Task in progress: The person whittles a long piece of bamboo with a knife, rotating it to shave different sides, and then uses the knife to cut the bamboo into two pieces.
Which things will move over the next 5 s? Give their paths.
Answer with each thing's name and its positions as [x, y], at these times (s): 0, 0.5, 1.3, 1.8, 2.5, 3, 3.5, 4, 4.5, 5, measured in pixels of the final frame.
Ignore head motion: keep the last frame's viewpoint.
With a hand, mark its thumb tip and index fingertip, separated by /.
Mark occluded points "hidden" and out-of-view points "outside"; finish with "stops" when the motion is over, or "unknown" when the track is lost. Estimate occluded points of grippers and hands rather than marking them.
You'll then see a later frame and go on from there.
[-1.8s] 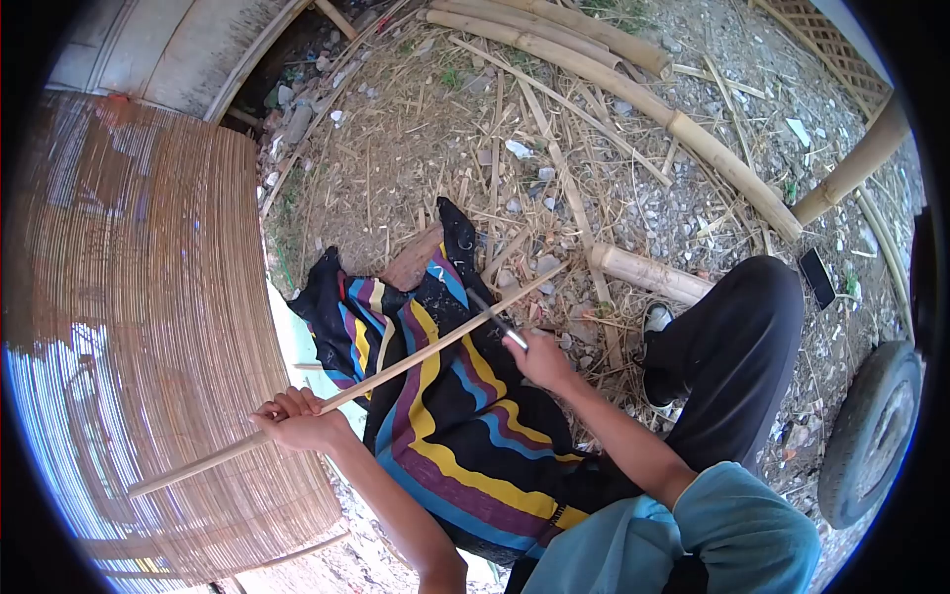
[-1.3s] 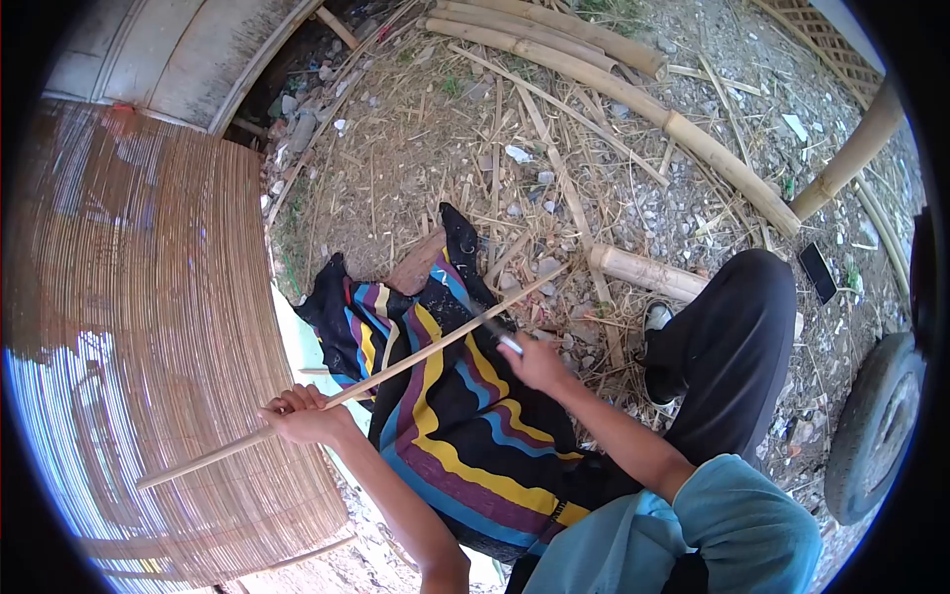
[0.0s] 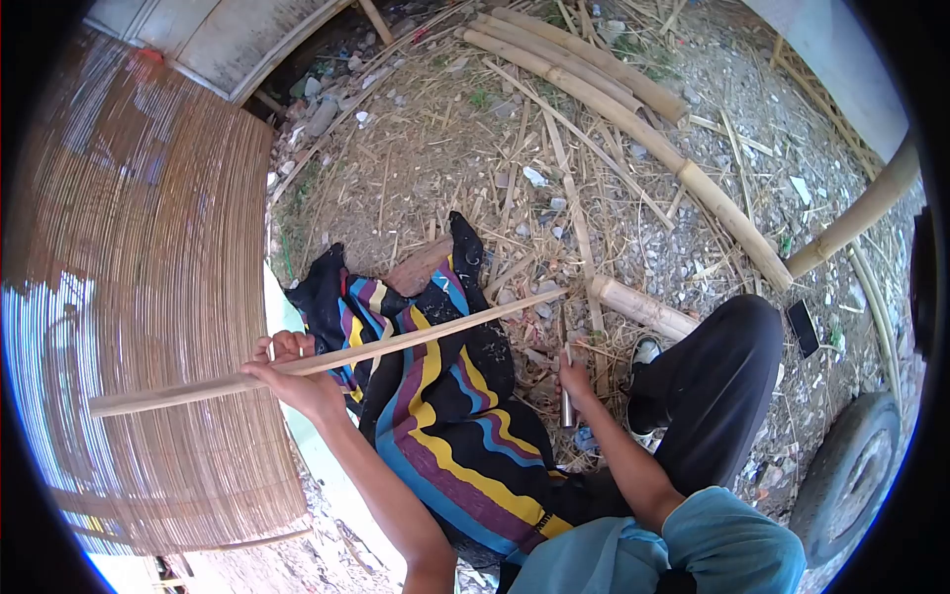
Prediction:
long flat bamboo strip: [341, 358] [288, 380] [264, 228] [256, 137] [378, 78] [468, 107] [448, 115] [459, 140] [460, 149] [447, 146]
knife with shiny metal handle: [566, 361] [581, 308] [533, 216] [554, 171] [597, 181] [484, 211] [475, 202] [483, 200] outside [452, 51]
left hand: [237, 361]/[268, 336] [240, 378]/[276, 363] [284, 260]/[327, 230] [261, 200]/[324, 188] [469, 210]/[467, 206] [489, 228]/[495, 246] [483, 229]/[486, 224] [492, 228]/[497, 241] [488, 235]/[490, 238] [483, 249]/[482, 252]
right hand: [561, 345]/[558, 366] [563, 321]/[568, 304] [539, 259]/[531, 220] [557, 202]/[554, 179] [595, 219]/[594, 195] [518, 236]/[551, 166] [513, 232]/[553, 157] [511, 202]/[552, 130] [492, 44]/outside [483, 80]/[528, 9]

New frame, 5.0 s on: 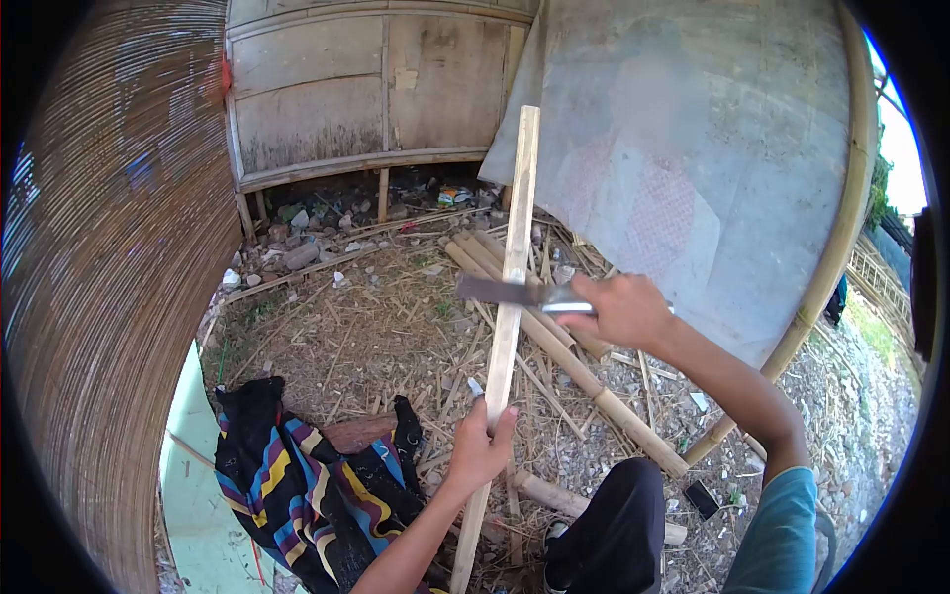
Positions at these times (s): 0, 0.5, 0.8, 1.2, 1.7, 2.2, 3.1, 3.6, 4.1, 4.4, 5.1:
long flat bamboo strip: [505, 345] [499, 348] [495, 346] [499, 347] [494, 341] [501, 340] [483, 335] [488, 334] [501, 337] [504, 334] [485, 330]
knife with shiny metal handle: [546, 298] [538, 277] [530, 303] [548, 243] [524, 316] [563, 184] [524, 240] [523, 275] [561, 178] [565, 162] [566, 216]
left hand: [512, 409]/[503, 414] [507, 409]/[499, 411] [506, 409]/[496, 411] [507, 408]/[496, 413] [502, 403]/[492, 410] [509, 410]/[498, 413] [493, 405]/[486, 412] [499, 405]/[488, 410] [508, 411]/[498, 412] [511, 413]/[501, 414] [494, 406]/[488, 408]
right hand: [562, 320]/[584, 289] [548, 297]/[574, 268] [548, 319]/[570, 286] [559, 259]/[583, 237] [546, 329]/[568, 289] [564, 218]/[591, 203] [542, 261]/[570, 235] [540, 280]/[566, 250] [572, 196]/[598, 181] [566, 201]/[591, 190] [577, 241]/[599, 222]

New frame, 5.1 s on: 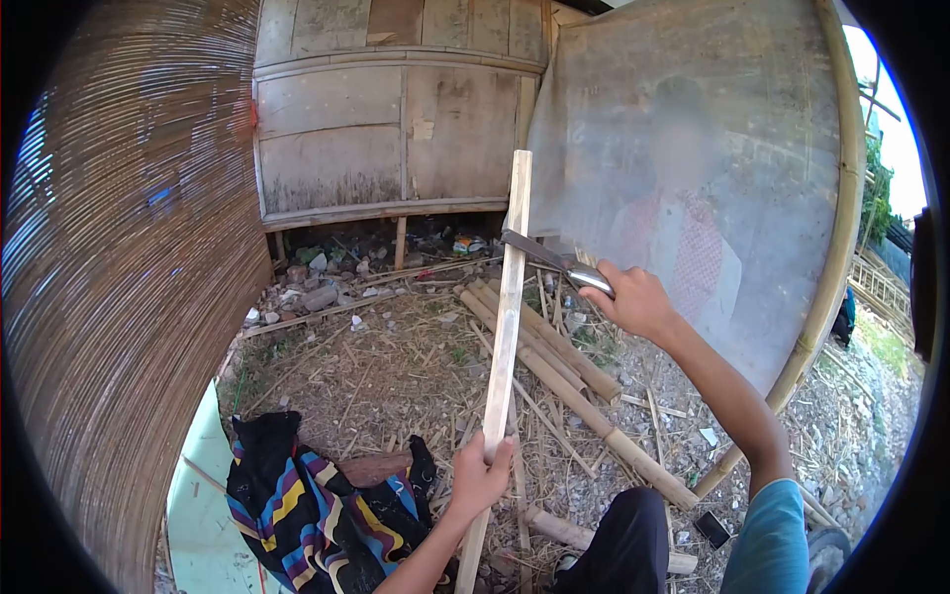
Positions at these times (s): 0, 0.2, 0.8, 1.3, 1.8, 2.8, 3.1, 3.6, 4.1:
long flat bamboo strip: [502, 371] [459, 375] [427, 370] [422, 364] [381, 355] [414, 454] [415, 494] [414, 498] [398, 492]
knife with shiny metal handle: [573, 270] [539, 319] [584, 450] [516, 420] [575, 403] [527, 440] [506, 471] [462, 548] [455, 546]
left hand: [509, 438]/[503, 440] [475, 424]/[468, 428] [454, 412]/[451, 420] [449, 416]/[444, 421] [422, 397]/[425, 409] [346, 415]/[371, 445] [407, 436]/[414, 476] [344, 432]/[361, 479] [320, 420]/[341, 460]
right hand: [583, 292]/[603, 274] [554, 339]/[578, 319] [438, 536]/[472, 478] [536, 440]/[559, 413] [579, 402]/[565, 422] [527, 440]/[521, 457] [505, 467]/[504, 480] [468, 558]/[473, 561] [460, 551]/[462, 555]

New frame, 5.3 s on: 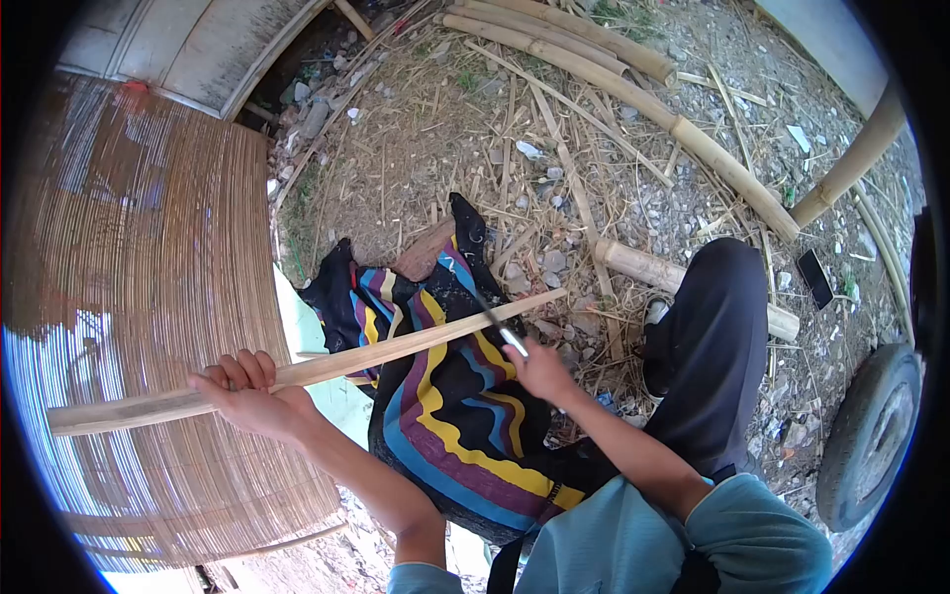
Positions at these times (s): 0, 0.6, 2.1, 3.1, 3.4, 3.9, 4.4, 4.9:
long flat bamboo strip: [315, 370] [328, 368] [334, 360] [349, 354] [452, 331] [393, 344] [325, 358] [330, 335]
knife with shiny metal handle: [505, 333] [533, 329] [570, 318] [384, 114] [416, 152] [469, 217] [514, 276] [535, 329]
left hand: [184, 375]/[228, 390] [190, 382]/[231, 390] [193, 365]/[232, 382] [199, 349]/[217, 344] [213, 353]/[227, 339] [206, 371]/[233, 383] [211, 354]/[239, 367] [226, 329]/[259, 334]
right hand: [506, 346]/[519, 344] [528, 333]/[540, 341] [567, 322]/[576, 339] [373, 107]/[394, 122] [307, 116]/[329, 129] [322, 148]/[345, 171] [512, 279]/[525, 297] [533, 335]/[542, 347]

